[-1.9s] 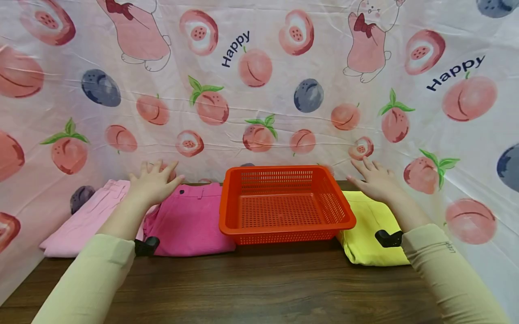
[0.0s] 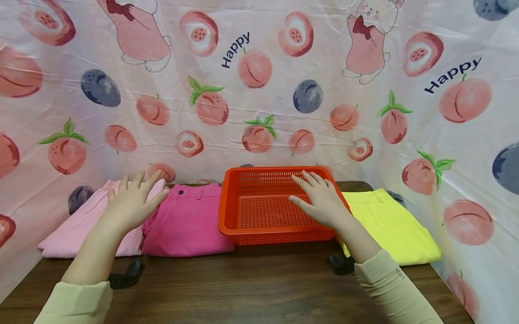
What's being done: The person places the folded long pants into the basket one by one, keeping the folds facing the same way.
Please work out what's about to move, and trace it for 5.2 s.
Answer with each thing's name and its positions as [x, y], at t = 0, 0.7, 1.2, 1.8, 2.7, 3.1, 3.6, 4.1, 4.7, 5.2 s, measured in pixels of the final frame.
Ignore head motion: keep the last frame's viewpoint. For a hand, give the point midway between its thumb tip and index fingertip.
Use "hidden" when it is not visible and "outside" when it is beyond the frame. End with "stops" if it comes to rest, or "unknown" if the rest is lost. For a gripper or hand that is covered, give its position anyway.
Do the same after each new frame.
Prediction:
left hand: [157, 179] [149, 187] [140, 190] [137, 195] [143, 209] [149, 213] [150, 213] [154, 217] stops
right hand: [281, 187] [248, 199] [224, 209] [202, 218] [186, 245] [189, 243] [190, 238] [191, 234] [191, 232] [186, 234]

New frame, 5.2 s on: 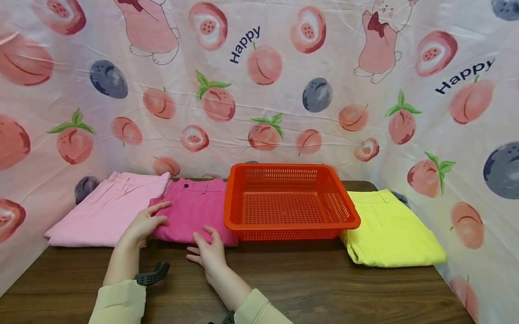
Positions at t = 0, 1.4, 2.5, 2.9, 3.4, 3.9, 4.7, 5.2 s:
folded hot pink pants: [194, 212] [190, 207] [179, 203] [174, 200] [169, 198] [162, 195] [164, 187] [177, 182]
left hand: [162, 210] [159, 197] [149, 191] [146, 189] [141, 186] [135, 185] [134, 178] [155, 179]
right hand: [191, 228] [186, 231] [179, 227] [177, 226] [174, 224] [170, 223] [178, 212] [200, 193]

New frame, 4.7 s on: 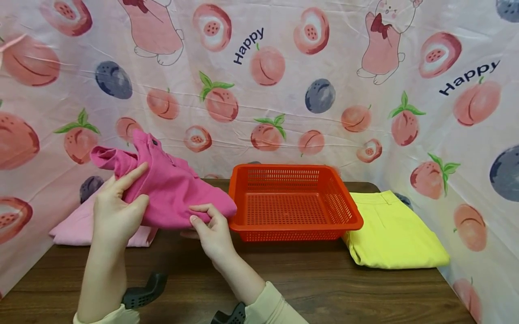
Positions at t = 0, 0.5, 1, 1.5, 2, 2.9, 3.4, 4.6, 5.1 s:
folded hot pink pants: [168, 186] [180, 182] [200, 181] [210, 181] [217, 183] [239, 179] [246, 177] [262, 180] [272, 186]
left hand: [138, 177] [159, 179] [179, 180] [185, 181] [179, 178] [155, 169] [186, 181] unknown
right hand: [181, 212] [203, 193] [225, 184] [234, 180] [242, 176] [268, 164] [271, 154] [289, 148] [299, 148]

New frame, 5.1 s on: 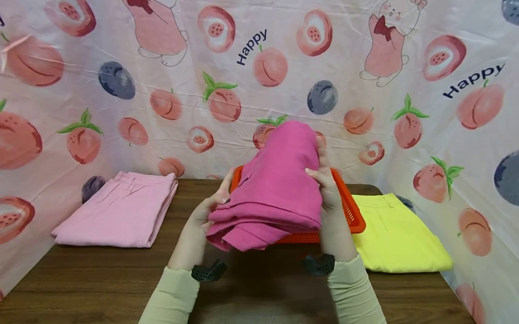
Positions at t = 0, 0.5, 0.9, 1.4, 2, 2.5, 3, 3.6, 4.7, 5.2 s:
folded hot pink pants: [274, 187] [283, 189] [287, 190] [291, 186] [289, 180] [291, 179] [300, 179] [300, 178] [296, 193] [293, 194]
left hand: [224, 183] [231, 176] [237, 174] [244, 165] [247, 150] [251, 148] [255, 157] [256, 160] [256, 177] [256, 179]
right hand: [302, 150] [310, 153] [315, 154] [316, 159] [314, 171] [315, 175] [323, 169] [320, 168] [315, 185] [313, 189]

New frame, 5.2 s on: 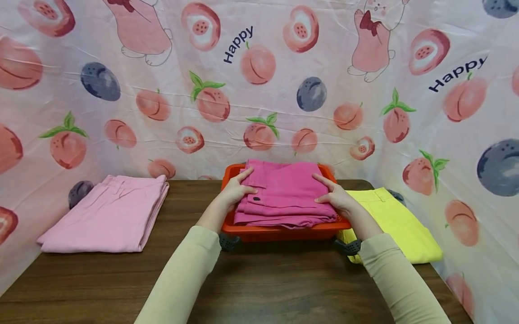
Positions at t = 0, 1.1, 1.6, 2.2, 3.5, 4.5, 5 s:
folded hot pink pants: [285, 192] [283, 198] [282, 201] stops
left hand: [247, 178] [247, 193] [246, 198] [247, 206] [252, 212] stops
right hand: [304, 186] [299, 198] [298, 203] [296, 205] [290, 215] stops

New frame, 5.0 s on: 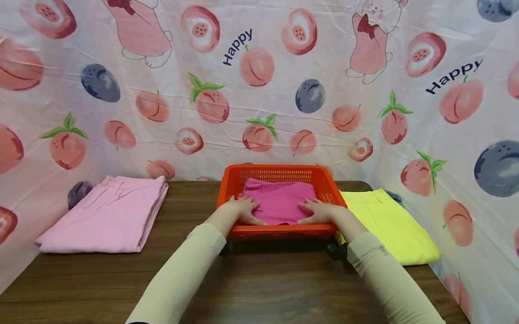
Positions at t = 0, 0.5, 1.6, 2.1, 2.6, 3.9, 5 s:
left hand: [254, 212] [253, 211] [263, 195] unknown
right hand: [288, 213] [292, 211] [304, 199] [316, 199] [328, 202] [362, 203] [385, 212]

